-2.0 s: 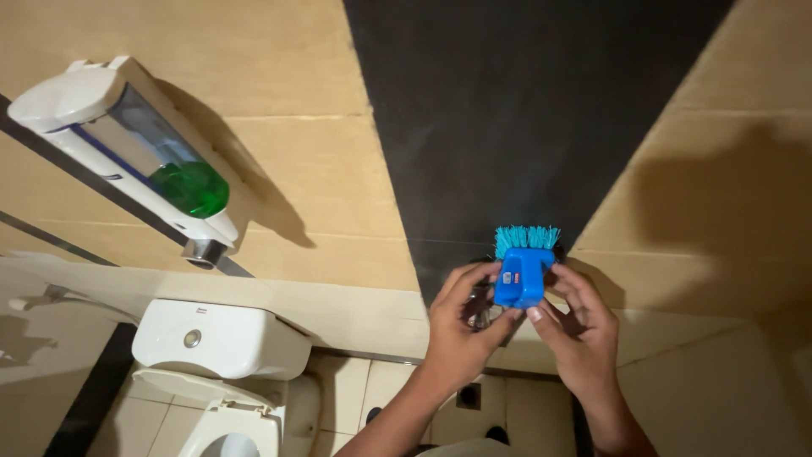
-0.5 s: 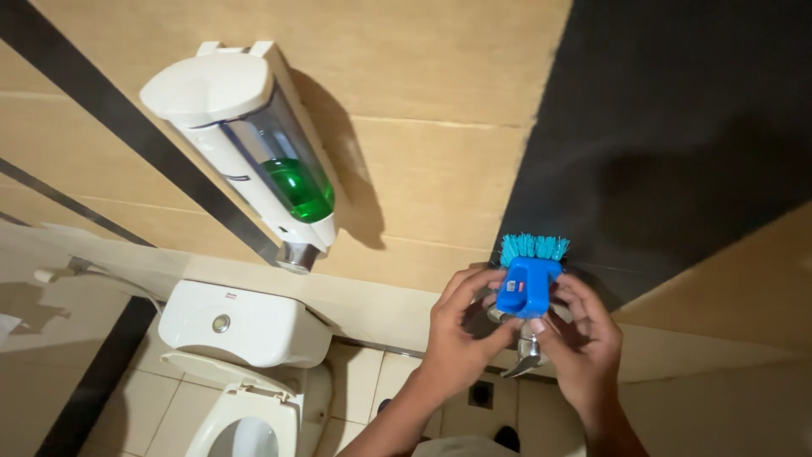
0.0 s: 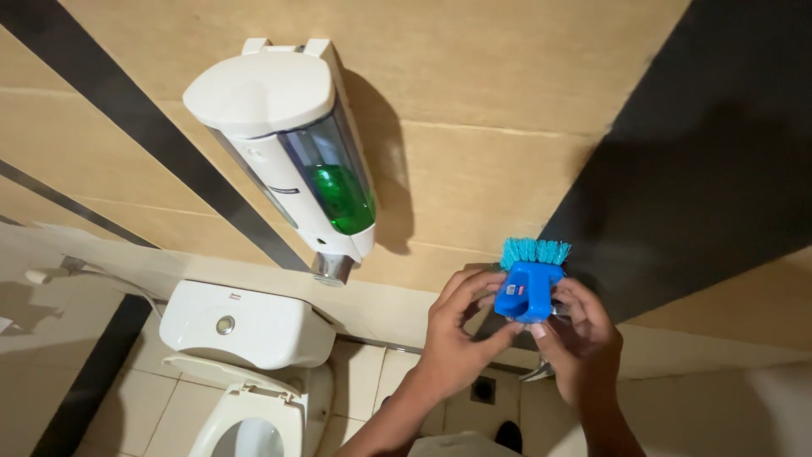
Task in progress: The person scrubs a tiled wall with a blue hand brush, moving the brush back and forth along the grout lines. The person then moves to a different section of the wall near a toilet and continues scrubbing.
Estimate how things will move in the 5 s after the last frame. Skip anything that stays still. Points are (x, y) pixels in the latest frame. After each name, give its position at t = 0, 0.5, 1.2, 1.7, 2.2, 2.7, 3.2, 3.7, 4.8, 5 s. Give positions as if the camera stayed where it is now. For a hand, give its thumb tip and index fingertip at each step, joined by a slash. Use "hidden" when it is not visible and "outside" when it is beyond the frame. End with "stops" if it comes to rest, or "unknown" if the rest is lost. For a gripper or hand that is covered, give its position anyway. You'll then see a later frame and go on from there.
blue scrub brush: (532, 281) (491, 274) (464, 279) (467, 276) (488, 277) (532, 285) (533, 293) (523, 304) (527, 290) (530, 285)
left hand: (518, 327)/(507, 276) (474, 318)/(460, 268) (447, 320)/(437, 271) (447, 319)/(440, 268) (471, 321)/(462, 270) (522, 331)/(513, 281) (524, 337)/(516, 288) (512, 343)/(505, 303) (516, 335)/(507, 286) (519, 333)/(507, 283)
right hand: (539, 325)/(559, 282) (500, 320)/(521, 278) (474, 322)/(495, 282) (476, 322)/(497, 280) (496, 323)/(518, 280) (540, 327)/(559, 288) (542, 333)/(557, 296) (532, 342)/(544, 305) (535, 329)/(551, 290) (540, 325)/(554, 285)

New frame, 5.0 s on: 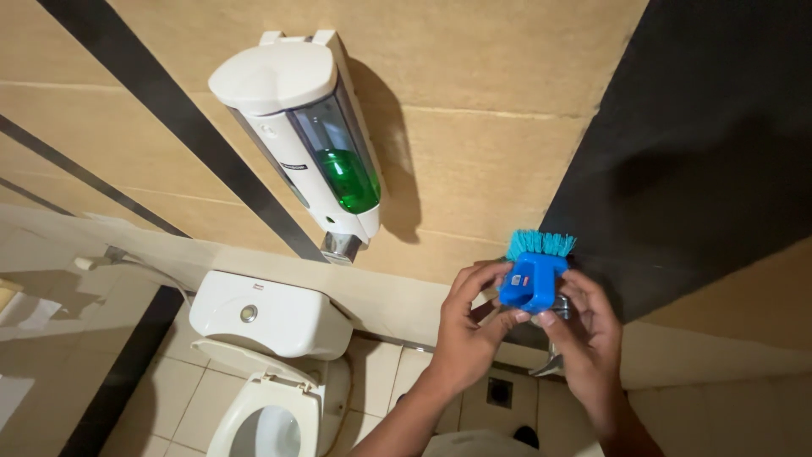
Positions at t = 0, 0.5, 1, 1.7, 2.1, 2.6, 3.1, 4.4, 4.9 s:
blue scrub brush: (537, 272) (542, 273) (591, 282) (674, 300) (656, 299) (614, 291) (591, 286) (574, 295) (578, 286)
left hand: (523, 317)/(512, 268) (528, 318)/(517, 271) (577, 327)/(571, 282) (672, 349)/(650, 287) (656, 346)/(637, 284) (607, 335)/(588, 275) (580, 329)/(568, 264) (562, 335)/(553, 279) (564, 330)/(557, 267)
right hand: (547, 313)/(562, 274) (552, 315)/(566, 274) (601, 323)/(615, 284) (681, 344)/(699, 293) (664, 340)/(679, 291) (617, 330)/(639, 283) (597, 326)/(633, 271) (579, 331)/(590, 290) (582, 325)/(603, 282)

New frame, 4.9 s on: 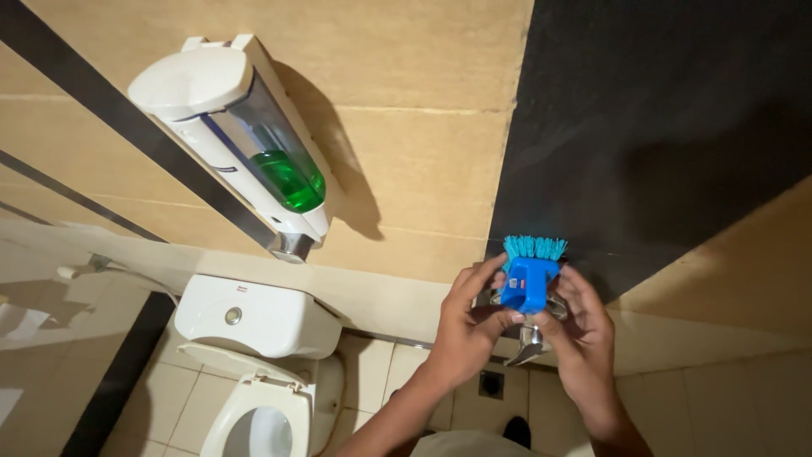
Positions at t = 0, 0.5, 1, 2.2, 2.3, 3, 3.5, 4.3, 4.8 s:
blue scrub brush: (532, 274) (535, 262) (531, 270) (519, 276) (520, 275) (533, 268) (588, 277) (622, 282) (605, 293)
left hand: (516, 317)/(507, 255) (524, 310)/(510, 245) (522, 314)/(506, 254) (509, 320)/(496, 267) (508, 318)/(496, 266) (522, 316)/(507, 260) (576, 327)/(565, 268) (617, 329)/(599, 266) (595, 335)/(586, 279)
right hand: (537, 312)/(558, 269) (543, 306)/(569, 252) (539, 309)/(563, 266) (527, 314)/(545, 270) (527, 312)/(546, 269) (539, 310)/(558, 265) (596, 322)/(615, 275) (632, 324)/(651, 277) (613, 331)/(628, 288)

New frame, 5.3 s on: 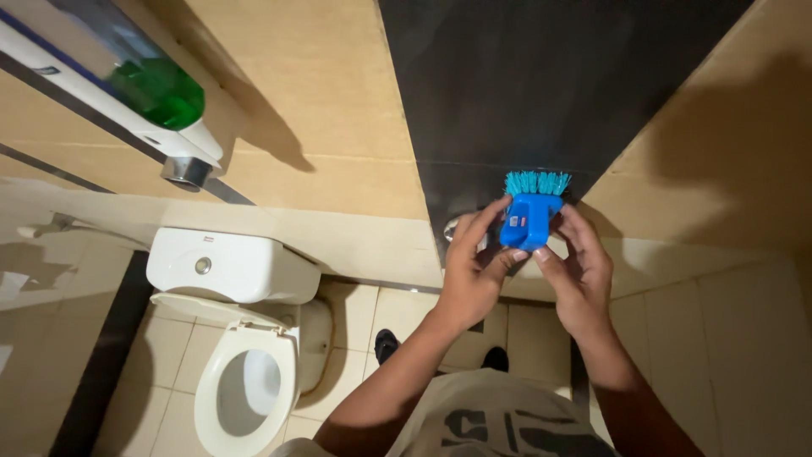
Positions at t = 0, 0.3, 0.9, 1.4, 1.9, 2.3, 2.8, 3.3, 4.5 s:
blue scrub brush: (532, 211) (536, 196) (539, 184) (540, 186) (557, 188) (559, 195) (558, 217) (554, 213) (563, 186)
left hand: (521, 257)/(509, 200) (526, 245)/(511, 186) (523, 241)/(510, 179) (528, 242)/(515, 179) (548, 241)/(533, 180) (549, 247)/(536, 187) (548, 261)/(540, 208) (543, 258)/(534, 205) (551, 246)/(541, 182)
right hand: (541, 251)/(561, 207) (545, 239)/(570, 193) (548, 236)/(577, 182) (548, 233)/(581, 179) (563, 234)/(595, 180) (565, 241)/(596, 192) (560, 256)/(589, 214) (556, 253)/(580, 209) (567, 238)/(595, 184)

